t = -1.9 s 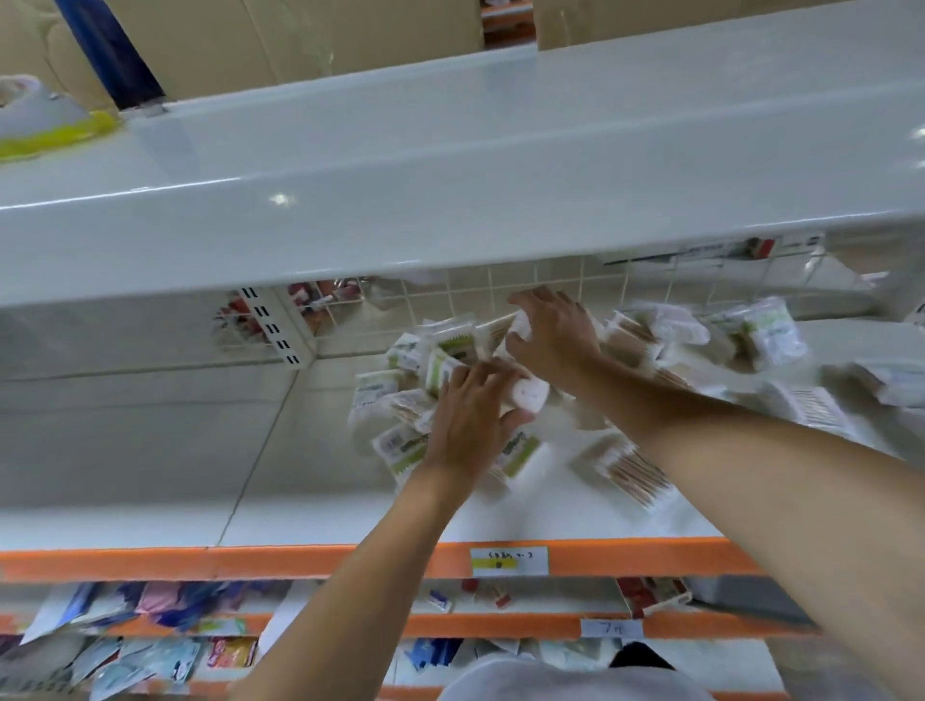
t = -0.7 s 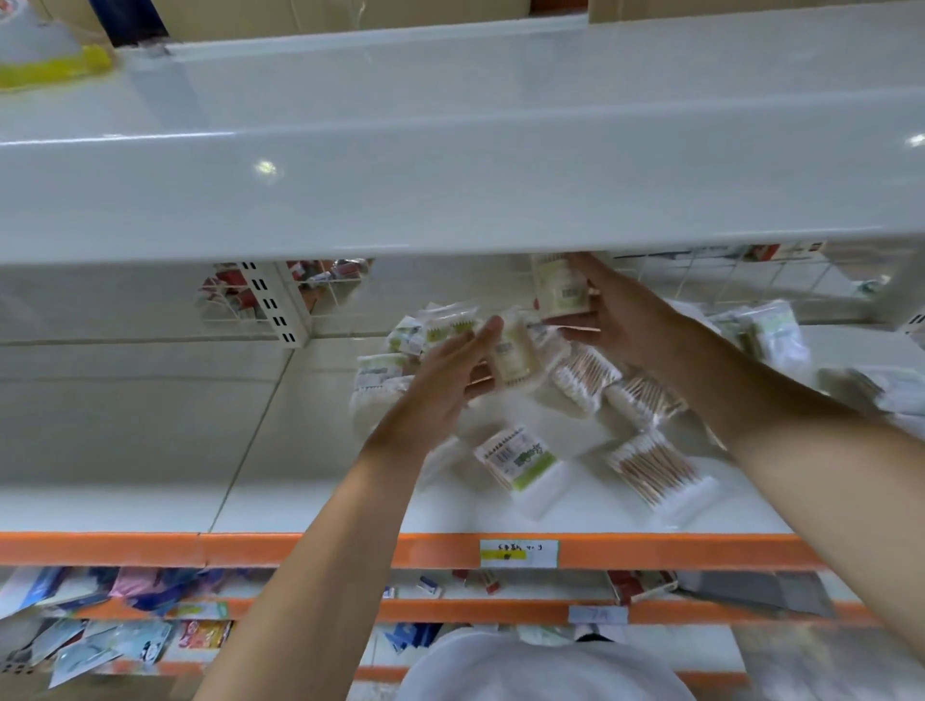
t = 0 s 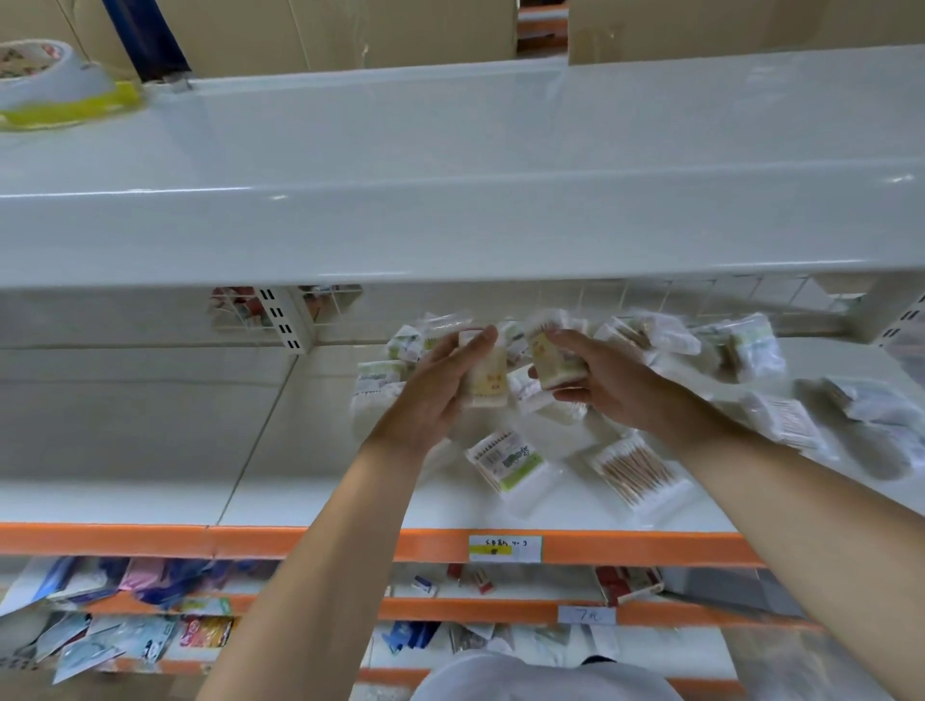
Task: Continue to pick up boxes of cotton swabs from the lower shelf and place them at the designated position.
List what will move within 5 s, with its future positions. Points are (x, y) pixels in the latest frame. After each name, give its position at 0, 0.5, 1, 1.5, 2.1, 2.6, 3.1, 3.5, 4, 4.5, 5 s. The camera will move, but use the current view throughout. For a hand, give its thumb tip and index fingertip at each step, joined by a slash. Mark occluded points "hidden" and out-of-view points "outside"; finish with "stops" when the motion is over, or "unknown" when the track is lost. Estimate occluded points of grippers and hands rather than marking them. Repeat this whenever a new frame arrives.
heart-shaped clear cotton swab box: (484, 369) (502, 364) (493, 381) (430, 450) (115, 588) outside outside outside outside outside outside
heart-shaped clear cotton swab box: (556, 351) (566, 356) (554, 376) (484, 416) (224, 517) outside outside outside outside outside outside
left hand: (497, 336)/(498, 342) (498, 340)/(492, 349) (512, 377)/(503, 385) (430, 452)/(434, 457) (107, 591)/(152, 570) outside outside outside outside outside outside
right hand: (545, 335)/(531, 346) (561, 350)/(553, 350) (551, 370)/(539, 371) (475, 411)/(467, 412) (209, 520)/(211, 511) outside outside outside outside outside outside

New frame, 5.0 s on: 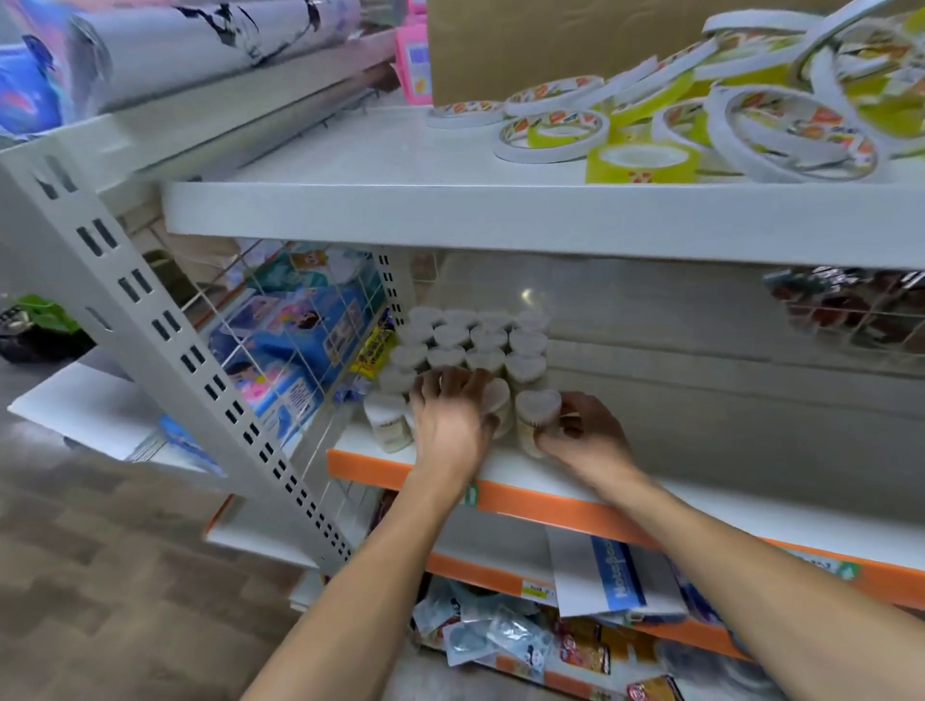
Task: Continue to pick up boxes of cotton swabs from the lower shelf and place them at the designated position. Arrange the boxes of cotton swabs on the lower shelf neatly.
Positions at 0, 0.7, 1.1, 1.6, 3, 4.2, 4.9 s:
heart-shaped clear cotton swab box: (494, 405) (483, 389) (482, 387) (473, 392) hidden hidden hidden
heart-shaped clear cotton swab box: (536, 421) (518, 405) (519, 403) hidden hidden hidden hidden
left hand: (489, 424)/(481, 380) (469, 412)/(474, 381) (478, 406)/(479, 367) (548, 400)/(570, 370) outside outside outside
right hand: (537, 439)/(545, 403) (513, 424)/(531, 396) (510, 421)/(532, 393) (579, 423)/(604, 396) outside outside outside

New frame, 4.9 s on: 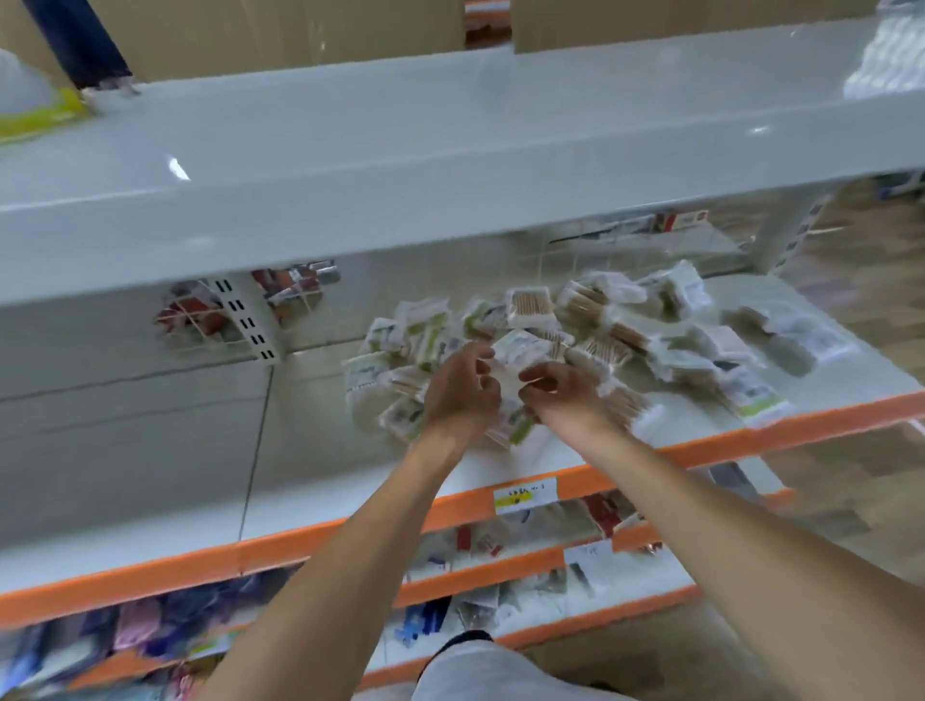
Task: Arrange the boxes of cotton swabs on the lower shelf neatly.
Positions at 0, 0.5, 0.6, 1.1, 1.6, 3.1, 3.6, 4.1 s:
heart-shaped clear cotton swab box: hidden (396, 329) (394, 328) (408, 319) (448, 311) (364, 326) (345, 340) (425, 316)
left hand: (484, 378)/(493, 354) (402, 338)/(394, 317) (404, 332)/(390, 312) (435, 298)/(406, 314) (464, 303)/(457, 290) (373, 283)/(356, 301) (364, 308)/(346, 334) (444, 288)/(424, 312)
right hand: (526, 393)/(519, 382) (491, 356)/(488, 336) (491, 359)/(488, 338) (491, 370)/(492, 363) (501, 382)/(495, 367) (547, 345)/(543, 326) (507, 371)/(527, 344) (567, 353)/(571, 326)

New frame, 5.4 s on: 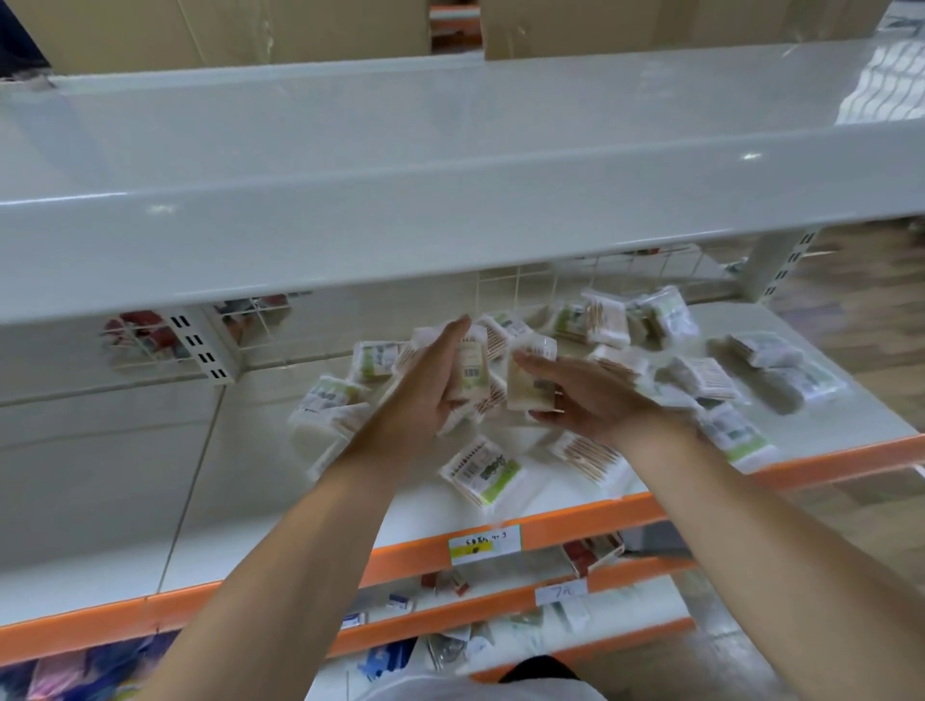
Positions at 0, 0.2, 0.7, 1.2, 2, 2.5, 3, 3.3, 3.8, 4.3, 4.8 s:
heart-shaped clear cotton swab box: (467, 364) (463, 365) (396, 410) (211, 560) outside outside outside outside outside outside outside
heart-shaped clear cotton swab box: (530, 373) (526, 372) (468, 392) (293, 523) outside outside outside outside outside outside outside
left hand: (479, 325)/(495, 345) (480, 344)/(479, 359) (402, 389)/(391, 391) (204, 527)/(197, 528) outside outside outside outside outside outside outside
right hand: (515, 362)/(511, 368) (509, 365)/(502, 364) (438, 379)/(438, 384) (252, 520)/(262, 506) outside outside outside outside outside outside outside

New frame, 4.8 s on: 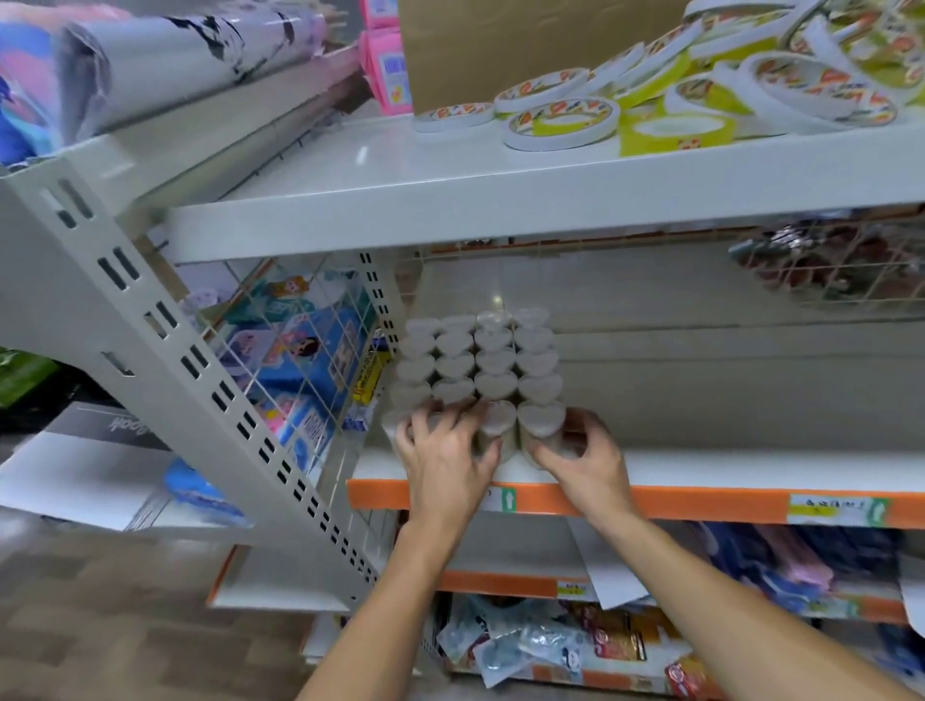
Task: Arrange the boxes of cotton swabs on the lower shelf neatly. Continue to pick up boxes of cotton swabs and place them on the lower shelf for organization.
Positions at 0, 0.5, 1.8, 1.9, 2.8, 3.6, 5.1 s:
heart-shaped clear cotton swab box: (496, 429) (495, 422) (531, 432) (531, 432) hidden hidden hidden
heart-shaped clear cotton swab box: (541, 432) (538, 427) (580, 436) (580, 436) hidden hidden hidden
left hand: (499, 441)/(482, 407) (497, 443)/(482, 406) (920, 492)/outside outside outside outside outside
right hand: (526, 440)/(551, 416) (526, 449)/(555, 415) outside outside outside outside outside

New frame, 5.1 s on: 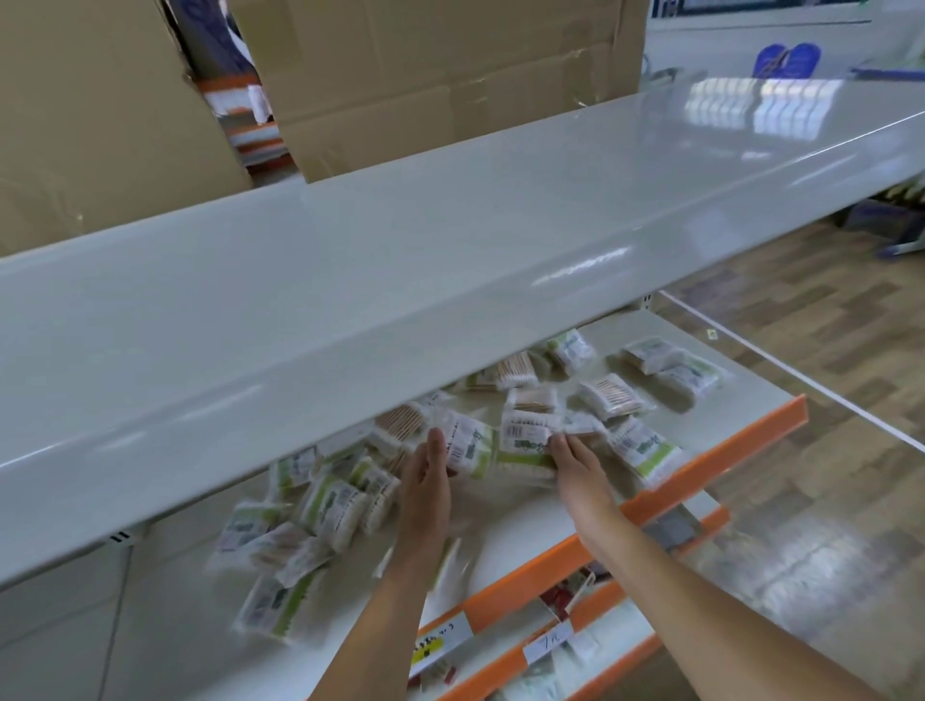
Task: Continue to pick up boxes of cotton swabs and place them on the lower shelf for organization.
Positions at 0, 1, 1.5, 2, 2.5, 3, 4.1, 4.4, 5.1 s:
cotton swab packet with green label: (462, 442) (417, 460) (409, 481) (393, 492) (279, 590) outside outside outside outside
cotton swab packet with green label: (528, 441) (518, 447) (503, 466) (467, 467) (367, 526) outside outside outside outside
left hand: (439, 429)/(464, 450) (411, 458)/(410, 453) (412, 492)/(409, 485) (396, 503)/(389, 496) (285, 610)/(271, 600) outside unknown
right hand: (554, 435)/(536, 433) (518, 441)/(508, 434) (504, 458)/(490, 434) (472, 475)/(460, 435) (374, 534)/(357, 500) outside outside outside outside

